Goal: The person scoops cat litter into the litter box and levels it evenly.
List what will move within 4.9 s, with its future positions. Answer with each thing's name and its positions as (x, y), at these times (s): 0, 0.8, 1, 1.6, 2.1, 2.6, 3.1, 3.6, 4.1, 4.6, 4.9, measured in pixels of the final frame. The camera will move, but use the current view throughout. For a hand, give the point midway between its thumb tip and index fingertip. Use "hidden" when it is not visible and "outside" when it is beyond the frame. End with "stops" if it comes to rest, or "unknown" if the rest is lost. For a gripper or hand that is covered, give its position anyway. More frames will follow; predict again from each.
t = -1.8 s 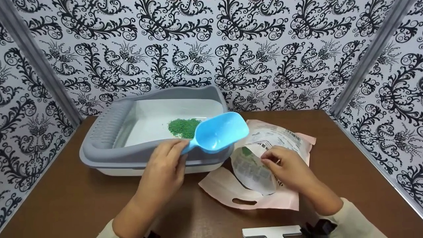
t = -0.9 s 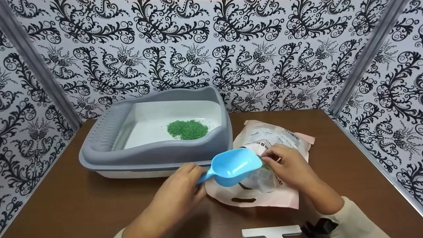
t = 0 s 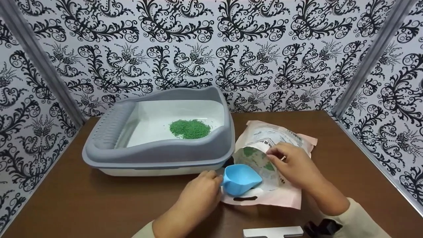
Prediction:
blue plastic scoop: (239, 180) (258, 172) (263, 171) (267, 165) (270, 167) (272, 168) (271, 167) (268, 168) (266, 167) (259, 168) (255, 172)
scoopful of green cat litter: hidden hidden hidden hidden hidden hidden hidden hidden (268, 163) (262, 166) (257, 170)
left hand: (221, 187) (243, 176) (250, 173) (260, 168) (264, 168) (268, 165) (264, 169) (261, 170) (255, 174) (240, 179) (231, 182)

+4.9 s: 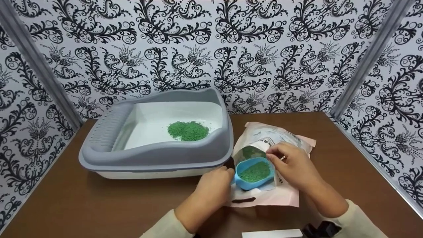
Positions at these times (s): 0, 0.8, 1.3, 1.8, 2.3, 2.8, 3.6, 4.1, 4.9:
blue plastic scoop: (253, 174) (250, 175) (244, 171) (229, 164) (217, 147) (196, 128) (167, 114) (162, 119) (160, 127)
scoopful of green cat litter: (255, 173) (250, 176) (245, 173) (229, 168) (217, 150) (196, 134) (166, 118) (160, 121) (161, 127)
left hand: (229, 185) (226, 187) (218, 188) (203, 181) (189, 166) (173, 153) (144, 134) (138, 134) (142, 129)

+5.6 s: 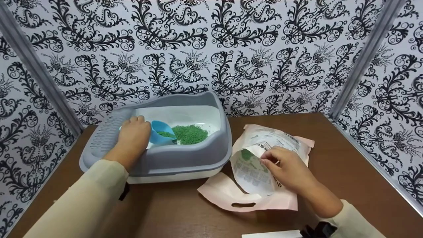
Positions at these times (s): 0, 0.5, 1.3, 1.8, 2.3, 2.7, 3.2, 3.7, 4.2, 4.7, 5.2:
blue plastic scoop: (161, 133) (161, 130) (162, 125) (166, 123) (172, 130) (173, 134) (172, 136) (173, 128) (174, 132) (173, 133) (184, 127)
scoopful of green cat litter: (166, 134) (169, 135) (183, 136) (183, 136) (183, 136) (193, 135) (192, 135) (187, 136) (191, 136) stops
left hand: (145, 131) (147, 130) (149, 126) (149, 127) (155, 136) (156, 140) (153, 141) (157, 137) (157, 139) (157, 136) (172, 127)

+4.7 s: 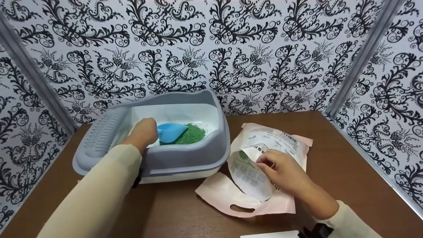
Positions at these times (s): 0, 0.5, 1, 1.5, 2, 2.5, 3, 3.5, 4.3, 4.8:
blue plastic scoop: (170, 132) (182, 126) (181, 130) (190, 132) (191, 131) (185, 131) (184, 130) (180, 136) (189, 139) (193, 135)
scoopful of green cat litter: (188, 136) (189, 136) (193, 136) (199, 137) (199, 137) (198, 135) (196, 137) (188, 130) (190, 130) (192, 126)
left hand: (154, 135) (169, 126) (168, 129) (177, 131) (178, 132) (173, 130) (170, 133) (161, 142) (172, 145) (177, 139)

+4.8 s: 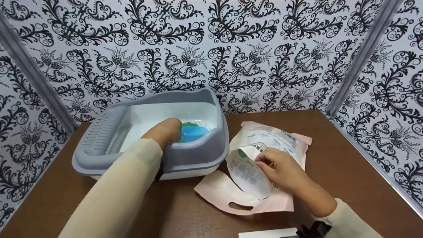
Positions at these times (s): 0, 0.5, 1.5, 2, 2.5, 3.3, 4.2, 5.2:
blue plastic scoop: (192, 134) (187, 131) (170, 131) (169, 124) (172, 116) (173, 146) (171, 195) (169, 196)
scoopful of green cat litter: (189, 125) (200, 134) (188, 133) (180, 133) stops
left hand: (176, 138) (173, 135) (157, 140) (154, 133) (149, 128) (146, 163) (142, 199) (149, 192)
right hand: (256, 166) (257, 166) (256, 166) (257, 167) (257, 167) (256, 168) (256, 168) (266, 175)

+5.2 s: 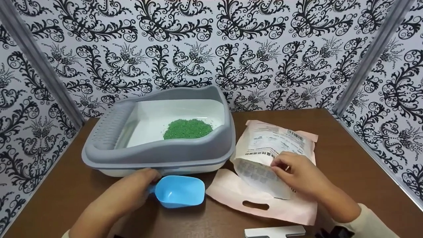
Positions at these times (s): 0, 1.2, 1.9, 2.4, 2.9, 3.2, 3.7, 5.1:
pink cat litter bag: (271, 171) (280, 176) (279, 176) (281, 177) (280, 176) (279, 176) (280, 173) (285, 161)
left hand: (157, 186) (243, 174) (239, 174) (238, 174) (238, 174) (235, 175) (234, 177) (242, 173)
right hand: (273, 172) (286, 185) (285, 188) (311, 184) (324, 203) (325, 205) unknown

